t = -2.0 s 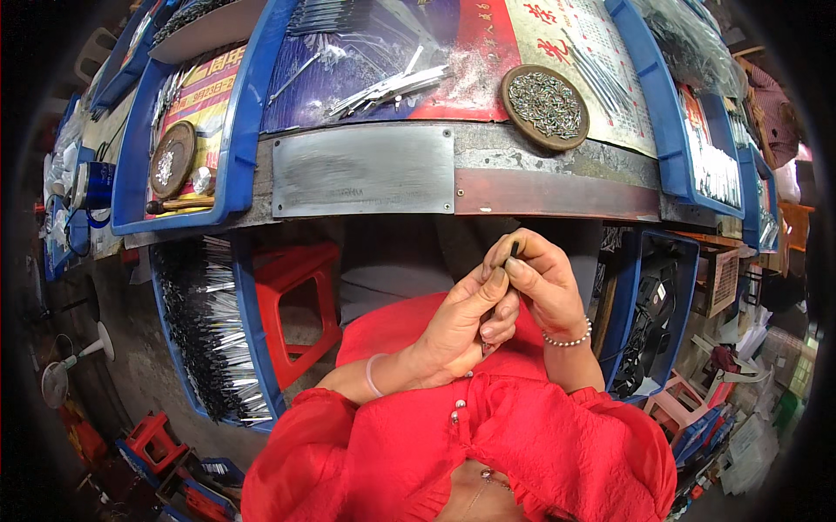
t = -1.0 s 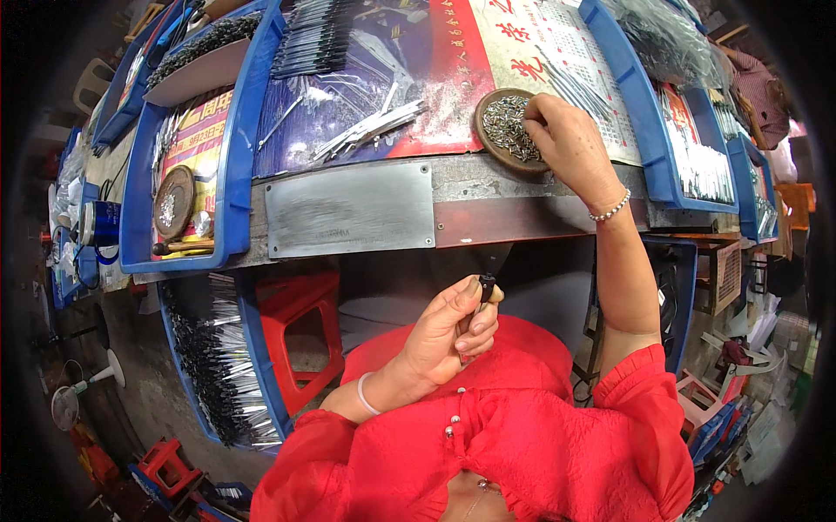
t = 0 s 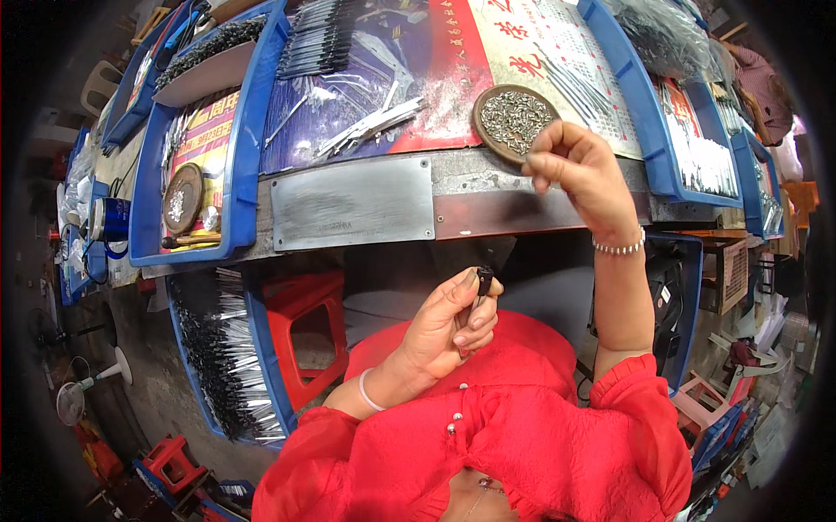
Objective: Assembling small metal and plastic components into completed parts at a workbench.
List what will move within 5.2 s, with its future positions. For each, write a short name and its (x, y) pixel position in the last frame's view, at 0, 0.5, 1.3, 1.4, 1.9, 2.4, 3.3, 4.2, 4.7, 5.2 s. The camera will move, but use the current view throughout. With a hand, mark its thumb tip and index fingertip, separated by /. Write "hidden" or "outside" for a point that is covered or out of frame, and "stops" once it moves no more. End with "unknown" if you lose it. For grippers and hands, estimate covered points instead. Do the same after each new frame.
metal drawing compass with black head: (478, 299) (479, 296) (480, 299) (480, 299) (485, 294) (486, 301) (478, 311) (465, 293) (435, 298) hidden
small metal screw: (525, 159) (507, 256) (501, 280) (500, 279) hidden hidden hidden hidden hidden hidden
left hand: (468, 280)/(496, 290) (471, 273)/(494, 275) (468, 271)/(498, 281) (470, 270)/(497, 278) (478, 269)/(490, 274) (479, 273)/(494, 286) (482, 283)/(496, 287) (469, 266)/(481, 267) (450, 269)/(469, 235) (308, 188)/(325, 162)
right hand: (536, 161)/(536, 154) (520, 249)/(514, 233) (513, 281)/(504, 266) (510, 279)/(506, 262) (502, 272)/(498, 246) (498, 277)/(487, 264) (478, 256)/(477, 259) (454, 236)/(459, 240) (480, 258)/(444, 240) (439, 115)/(431, 102)

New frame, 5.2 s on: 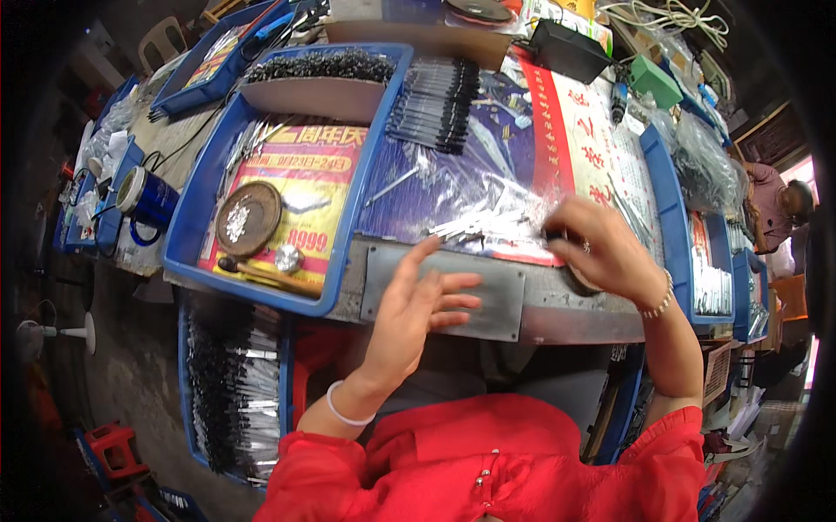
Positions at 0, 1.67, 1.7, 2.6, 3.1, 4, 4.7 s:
metal compass leg with clamp: hidden hidden hidden (408, 171) (485, 375) (527, 378) (526, 401)
metal compass leg with needle: hidden hidden hidden hidden hidden (545, 385) (543, 415)
left hand: (432, 272)/(435, 244) (438, 254)/(447, 237) (431, 243)/(443, 224) (399, 187)/(398, 170) (486, 373)/(489, 356) (547, 377)/(548, 383) (545, 408)/(548, 405)
right hand: (561, 245)/(558, 231) (570, 370)/(573, 358) (569, 377)/(571, 365) (638, 272)/(639, 267) (637, 200)/(633, 198) (550, 415)/(550, 408) (551, 395)/(547, 392)

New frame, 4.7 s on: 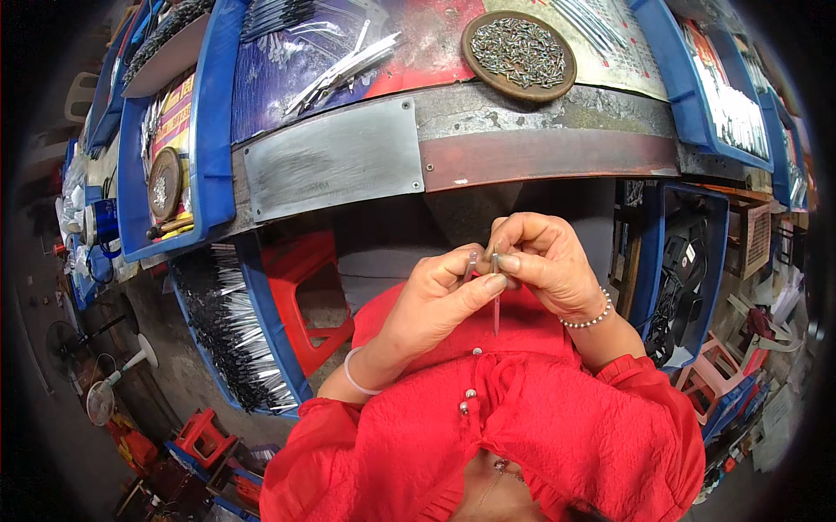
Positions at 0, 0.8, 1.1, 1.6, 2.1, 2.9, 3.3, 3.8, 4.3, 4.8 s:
metal compass leg with clamp: (469, 271) hidden hidden hidden (458, 274) (437, 279) (451, 271) (472, 270) (482, 279) (491, 299)
metal compass leg with needle: (496, 290) hidden hidden hidden (492, 287) (468, 294) (479, 275) (502, 306) (494, 297) (496, 304)
left hand: (497, 279)/(508, 274) (498, 254)/(499, 237) (515, 241)/(515, 224) (491, 239)/(495, 227) (492, 284)/(493, 277) (470, 285)/(469, 282) (478, 273)/(478, 278) (470, 275)/(487, 256) (481, 289)/(482, 279) (500, 309)/(496, 301)
right hand: (502, 260)/(498, 256) (471, 220)/(464, 209) (485, 199)/(477, 188) (492, 229)/(485, 222) (495, 262)/(490, 260) (478, 258)/(471, 249) (497, 333)/(483, 322) (508, 295)/(496, 278) (498, 282)/(496, 272) (499, 294)/(501, 285)

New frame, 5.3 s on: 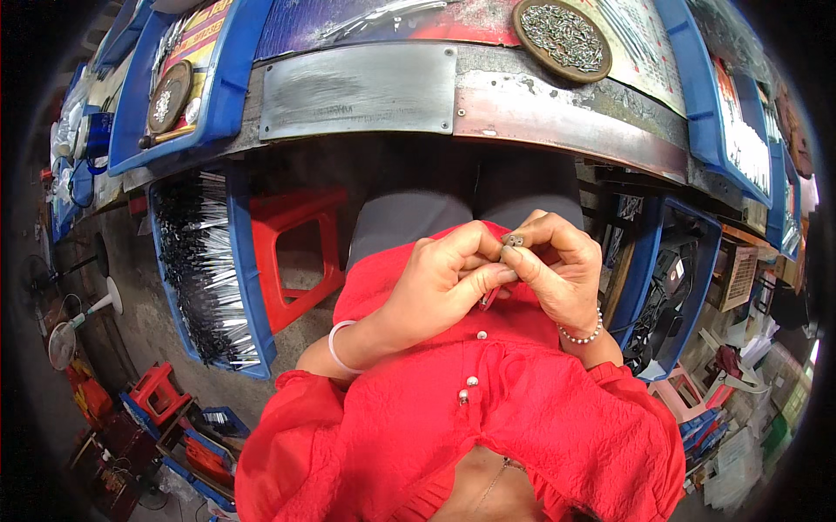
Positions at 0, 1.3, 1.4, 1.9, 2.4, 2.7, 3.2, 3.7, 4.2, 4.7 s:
metal compass leg with clamp: (495, 270) (489, 252) (490, 253) (491, 248) (487, 253) (484, 252) (479, 248) (476, 245) (471, 238) hidden
metal compass leg with needle: (500, 275) (494, 249) (496, 250) (495, 247) (491, 252) (488, 250) (483, 246) (481, 243) (476, 236) (497, 251)
left hand: (504, 269)/(501, 264) (495, 220)/(494, 220) (495, 222)/(494, 222) (492, 217)/(490, 221) (482, 224)/(482, 225) (476, 221)/(477, 222) (474, 216)/(476, 219) (470, 212)/(472, 215) (467, 208)/(467, 212) (341, 15)/(335, 9)
right hand: (509, 253)/(513, 246) (489, 189)/(499, 201) (488, 192)/(498, 204) (483, 189)/(492, 201) (474, 191)/(486, 205) (468, 192)/(480, 205) (467, 188)/(477, 200) (467, 185)/(475, 196) (463, 180)/(469, 192) (504, 200)/(506, 207)

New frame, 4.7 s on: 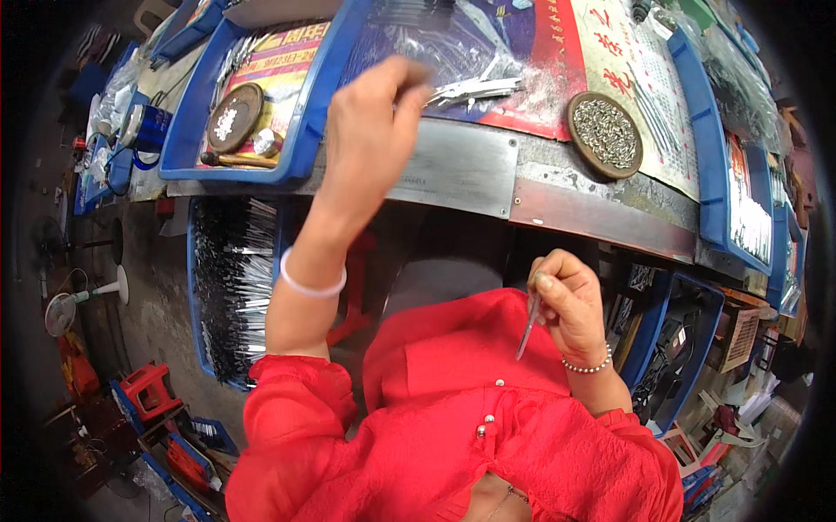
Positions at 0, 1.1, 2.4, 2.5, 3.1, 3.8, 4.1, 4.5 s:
metal compass leg with needle: (530, 321) (520, 333) (540, 318) (538, 318) (551, 298) (535, 310) (527, 316) (523, 312)
metal compass leg with clamp: hidden (455, 90) (532, 278) (533, 280) (540, 298) (528, 311) (523, 317) (519, 313)
left hand: (424, 90)/(418, 81) (436, 85)/(440, 80) (527, 284)/(538, 266) (528, 286)/(541, 268) (537, 308)/(536, 298) (534, 311)/(525, 310) (536, 290)/(530, 291) (527, 285)/(525, 288)
right hand: (541, 279)/(541, 285) (521, 296)/(519, 304) (556, 291)/(551, 293) (552, 294)/(548, 293) (546, 296)/(553, 291) (539, 291)/(543, 292) (539, 265)/(542, 274) (528, 261)/(533, 274)

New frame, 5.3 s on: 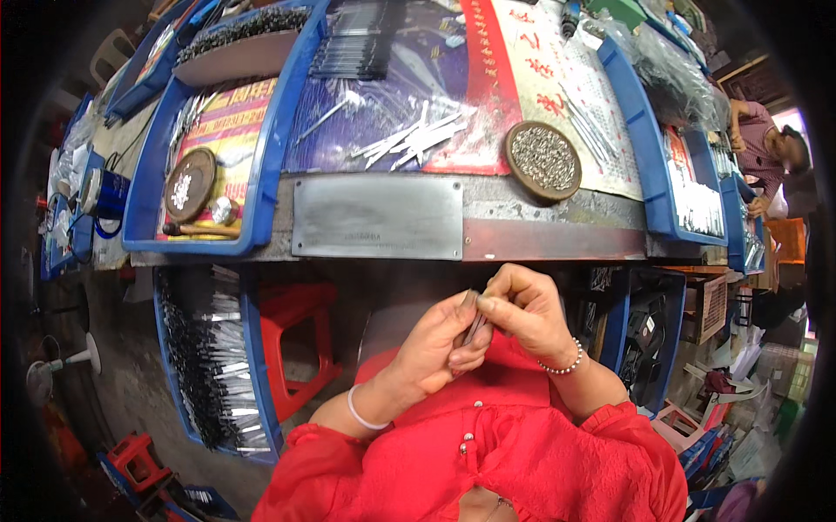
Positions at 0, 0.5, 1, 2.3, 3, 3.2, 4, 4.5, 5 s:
metal compass leg with needle: (477, 325) (453, 340) (477, 326) (522, 296) (514, 309) (506, 314) (495, 348) (486, 353) (470, 364)
metal compass leg with clamp: (472, 325) (449, 338) (473, 325) (517, 298) (511, 308) (504, 312) (491, 346) (483, 349) (469, 360)
handful of black plastic compass heads: hidden hidden hidden hidden hidden hidden (493, 77) (516, 102) (516, 102)
left hand: (468, 292)/(485, 316) (451, 322)/(467, 341) (480, 315)/(485, 324) (531, 274)/(537, 300) (511, 297)/(519, 316) (503, 299)/(512, 320) (501, 328)/(511, 345) (492, 335)/(499, 350) (478, 351)/(484, 364)
right hand: (488, 302)/(492, 307) (629, 185)/(626, 176) (685, 60)/(682, 58) unknown

